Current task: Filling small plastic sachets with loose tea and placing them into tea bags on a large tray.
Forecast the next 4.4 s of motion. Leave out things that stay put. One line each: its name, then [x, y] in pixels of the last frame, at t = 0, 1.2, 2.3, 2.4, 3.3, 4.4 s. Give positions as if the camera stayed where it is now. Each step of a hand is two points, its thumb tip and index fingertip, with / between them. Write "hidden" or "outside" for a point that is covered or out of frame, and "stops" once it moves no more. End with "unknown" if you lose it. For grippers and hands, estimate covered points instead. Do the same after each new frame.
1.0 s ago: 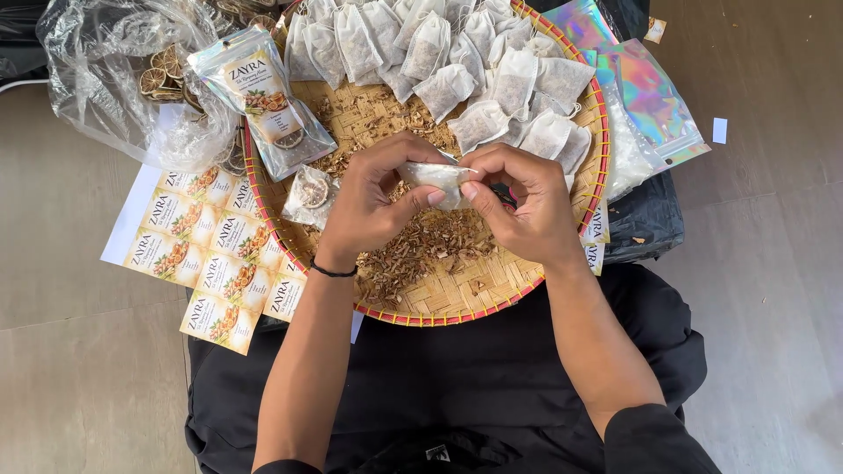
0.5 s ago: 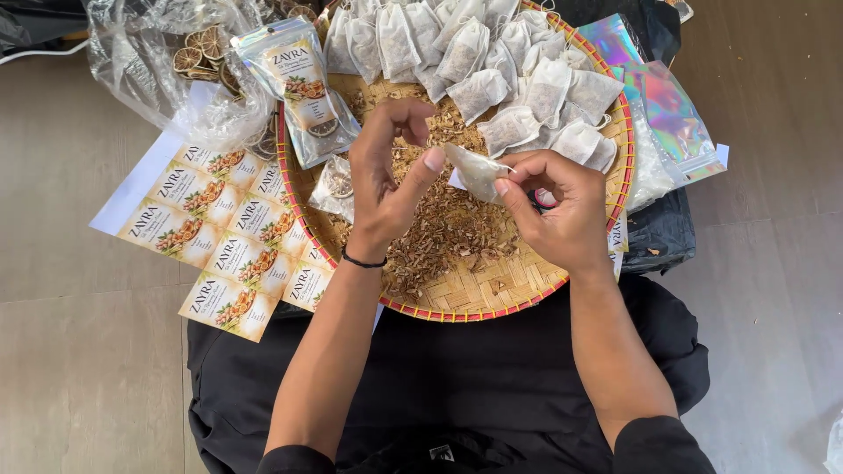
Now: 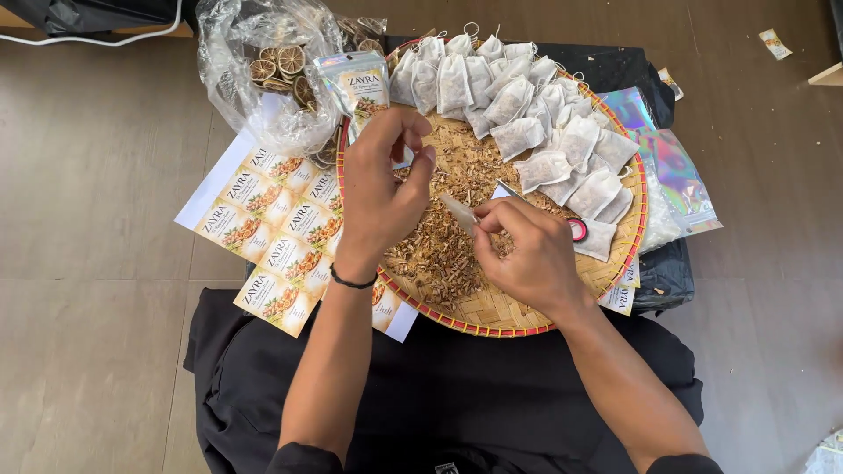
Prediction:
white tea bag with dried citrus slice: [460, 213] [411, 208] [407, 196] [404, 195] [401, 204] [401, 204]
left hand: [429, 150]/[431, 134] [386, 199]/[387, 182] [401, 203]/[384, 165] [401, 204]/[383, 167] [486, 245]/[492, 211] [506, 263]/[504, 238]
right hand: [476, 224]/[485, 236] [423, 259]/[420, 254] [437, 267]/[421, 235] [438, 265]/[420, 233] [521, 227]/[518, 197] [721, 199]/[728, 185]

